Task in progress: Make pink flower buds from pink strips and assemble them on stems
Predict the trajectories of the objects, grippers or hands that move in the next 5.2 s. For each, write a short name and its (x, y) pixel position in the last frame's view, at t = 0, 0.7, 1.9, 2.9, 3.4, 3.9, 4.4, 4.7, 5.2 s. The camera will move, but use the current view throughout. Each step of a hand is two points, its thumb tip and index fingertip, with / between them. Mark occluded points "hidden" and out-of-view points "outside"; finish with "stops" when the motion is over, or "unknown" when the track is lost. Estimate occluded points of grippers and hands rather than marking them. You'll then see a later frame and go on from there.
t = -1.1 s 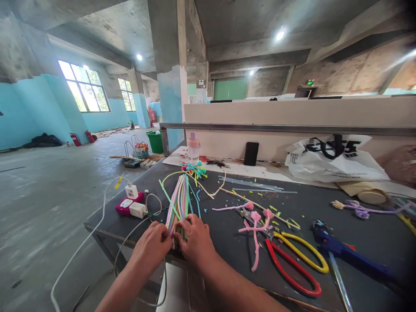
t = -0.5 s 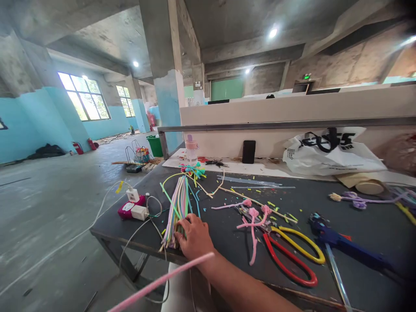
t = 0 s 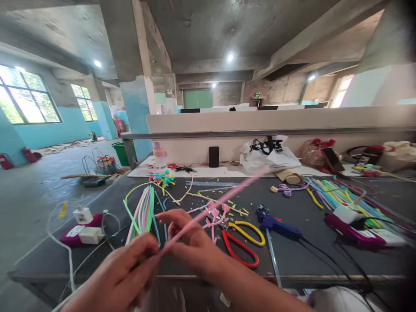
long pink pipe cleaner: (205, 213) (265, 190) (264, 204) (264, 204) (255, 203) (285, 196) (278, 199) (264, 199) (265, 202)
pink flower bud on stem: (225, 209) hidden (245, 208) (244, 206) (239, 210) (254, 229) (246, 224) (247, 229) (250, 222)
pink flower bud on stem: (214, 214) (214, 214) (214, 214) (229, 200) (229, 208) (227, 202) (239, 209) (247, 214) (247, 208)
left hand: (170, 252)/(165, 265) (234, 205)/(229, 207) (244, 226)/(242, 232) (230, 208)/(230, 208) (233, 211)/(232, 214) (231, 206)/(229, 211) (236, 212)/(233, 216) (234, 212)/(229, 218) (209, 207)/(209, 207)
right hand: (167, 245)/(158, 221) (263, 193)/(261, 195) (247, 206)/(246, 209) (249, 206)/(249, 211) (244, 210)/(244, 214) (253, 220)/(248, 224) (246, 217)/(241, 208) (242, 214)/(241, 215) (243, 214)/(245, 219)

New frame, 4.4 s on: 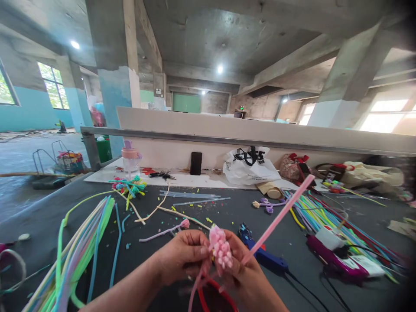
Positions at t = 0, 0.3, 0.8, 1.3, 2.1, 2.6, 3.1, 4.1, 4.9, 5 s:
long pink pipe cleaner: (268, 231) (249, 228) (249, 231) (259, 231) (264, 240) (243, 234) (254, 238) (252, 238) (247, 227) (244, 228)
pink flower bud on stem: (223, 257) (223, 264) (230, 252) (238, 254) (228, 290) (243, 261) (237, 237) (223, 254) (231, 241) (231, 242)
pink flower bud on stem: (216, 237) (225, 241) (228, 234) (235, 235) (231, 253) (220, 240) (207, 222) (208, 235) (221, 244) (223, 247)
pink flower bud on pale lilac stem: (184, 224) (184, 224) (186, 225) (207, 215) (204, 225) (209, 227) (190, 213) (188, 222) (198, 241) (200, 246)
left hand: (211, 248)/(207, 252) (209, 242)/(203, 249) (180, 227)/(181, 228) (205, 224)/(202, 229) (215, 254)/(221, 245) (221, 252)/(227, 243) (206, 230)/(210, 232) (213, 248)/(215, 248) (226, 257)/(221, 258) (228, 259)/(223, 261)
right hand: (224, 260)/(218, 239) (220, 252)/(217, 251) (221, 249)/(223, 255) (226, 254)/(227, 257) (226, 267)/(220, 276) (222, 255)/(229, 270) (229, 248)/(220, 254) (222, 266)/(220, 271) (222, 252)/(224, 259) (222, 253)/(224, 260)

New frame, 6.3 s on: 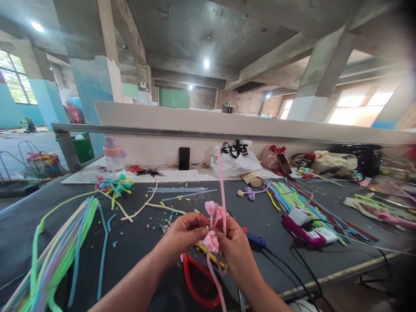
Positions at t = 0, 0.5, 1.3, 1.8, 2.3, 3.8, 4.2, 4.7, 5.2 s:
long pink pipe cleaner: (224, 215) (226, 217) (214, 226) (207, 260) stops
pink flower bud on stem: (219, 214) (220, 213) (184, 186) (207, 204) (234, 219) (213, 214) (206, 210) (210, 210) (198, 225)
pink flower bud on stem: (211, 209) (212, 208) (178, 188) (192, 200) (202, 210) (196, 210) (200, 210) (183, 195) (176, 191)
pink flower bud on pale lilac stem: (211, 242) (217, 270) (179, 210) (194, 232) (200, 236) (150, 232) stops
left hand: (211, 231)/(209, 227) (214, 247)/(216, 232) (186, 205)/(183, 206) (199, 217)/(194, 220) (201, 222)/(202, 227) (199, 219)/(198, 222) (197, 220)/(199, 223) (183, 206)/(185, 207) (176, 200)/(177, 201)
right hand: (208, 227)/(210, 219) (211, 226)/(213, 220) (203, 226)/(206, 220) (207, 235)/(202, 225) (216, 220)/(213, 218) (213, 228)/(215, 230) (210, 226)/(208, 226) (212, 220)/(216, 224) (198, 237)/(200, 238)

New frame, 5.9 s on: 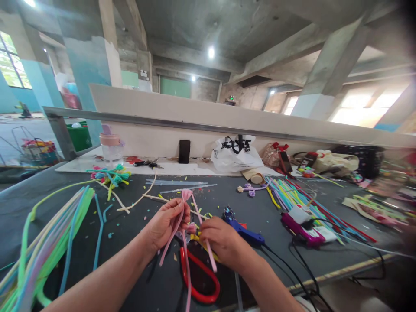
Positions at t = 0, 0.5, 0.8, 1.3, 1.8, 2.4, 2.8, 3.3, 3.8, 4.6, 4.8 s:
long pink pipe cleaner: (205, 236) (207, 236) (206, 235) (209, 232) (207, 236) (219, 270) (221, 279) (219, 279) (231, 286) hidden hidden
pink flower bud on stem: (186, 197) (192, 198) (199, 202) (204, 208) (206, 212) (209, 217) (210, 219) (208, 215) (208, 217) (210, 224) (210, 224)
left hand: (186, 205)/(186, 208) (190, 205)/(188, 208) (195, 210)/(194, 212) (198, 216)/(197, 216) (201, 219)/(199, 219) (203, 223)/(201, 224) (202, 223)/(201, 226) (200, 219)/(199, 222) (201, 223)/(200, 222) (204, 231)/(205, 235) (205, 232)/(206, 236)
right hand: (208, 238)/(199, 246) (204, 235)/(196, 237) (203, 231)/(197, 230) (205, 230)/(203, 240) (205, 228)/(202, 236) (203, 227)/(203, 233) (202, 227)/(202, 232) (203, 226)/(204, 233) (204, 230)/(206, 238) (217, 234)/(210, 234) (217, 233)/(210, 235)

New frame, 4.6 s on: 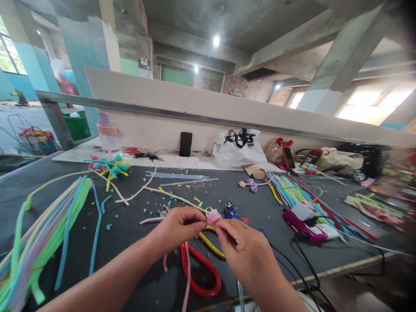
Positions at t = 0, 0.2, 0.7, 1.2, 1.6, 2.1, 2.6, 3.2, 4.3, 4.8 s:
long pink pipe cleaner: hidden hidden hidden hidden (320, 281) (278, 257) outside hidden hidden hidden
pink flower bud on stem: (213, 218) (213, 219) (214, 218) (211, 224) (205, 238) (221, 243) (213, 223) (214, 218) (217, 219) (218, 221)
left hand: (207, 225)/(207, 230) (208, 226)/(208, 231) (210, 224)/(207, 233) (202, 229)/(199, 239) (196, 245)/(201, 257) (207, 245)/(203, 249) (200, 231)/(198, 243) (202, 232)/(204, 233) (208, 224)/(213, 231) (208, 226)/(211, 229)
right hand: (221, 229)/(213, 229) (221, 228)/(212, 230) (220, 228)/(213, 231) (219, 233)/(212, 235) (219, 238)/(215, 248) (210, 240)/(210, 243) (207, 232)/(204, 236) (204, 224)/(207, 228) (208, 224)/(207, 225) (211, 220)/(210, 232)

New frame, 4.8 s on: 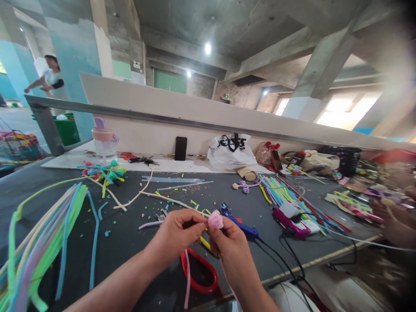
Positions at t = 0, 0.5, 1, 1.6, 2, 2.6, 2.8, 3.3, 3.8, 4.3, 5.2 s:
long pink pipe cleaner: hidden hidden hidden hidden hidden hidden hidden (219, 265) (241, 298) outside (261, 250)
pink flower bud on stem: (215, 221) (206, 215) (220, 246) (208, 211) (211, 214) (211, 216) (210, 216) (213, 214) (201, 234) (201, 247) (188, 234)
left hand: (206, 226)/(209, 229) (196, 223)/(199, 231) (202, 249)/(205, 256) (203, 217)/(199, 225) (207, 219)/(203, 227) (200, 222)/(204, 229) (199, 221)/(205, 226) (201, 217)/(209, 215) (211, 239)/(224, 247) (214, 264)/(226, 271) (190, 242)/(197, 242)
right hand: (208, 221)/(208, 231) (202, 231)/(201, 241) (214, 236)/(215, 237) (204, 222)/(203, 219) (205, 221)/(206, 225) (203, 224)/(201, 230) (202, 222)/(203, 227) (208, 224)/(207, 226) (209, 240)/(209, 241) (220, 268)/(221, 264) (206, 239)/(202, 245)

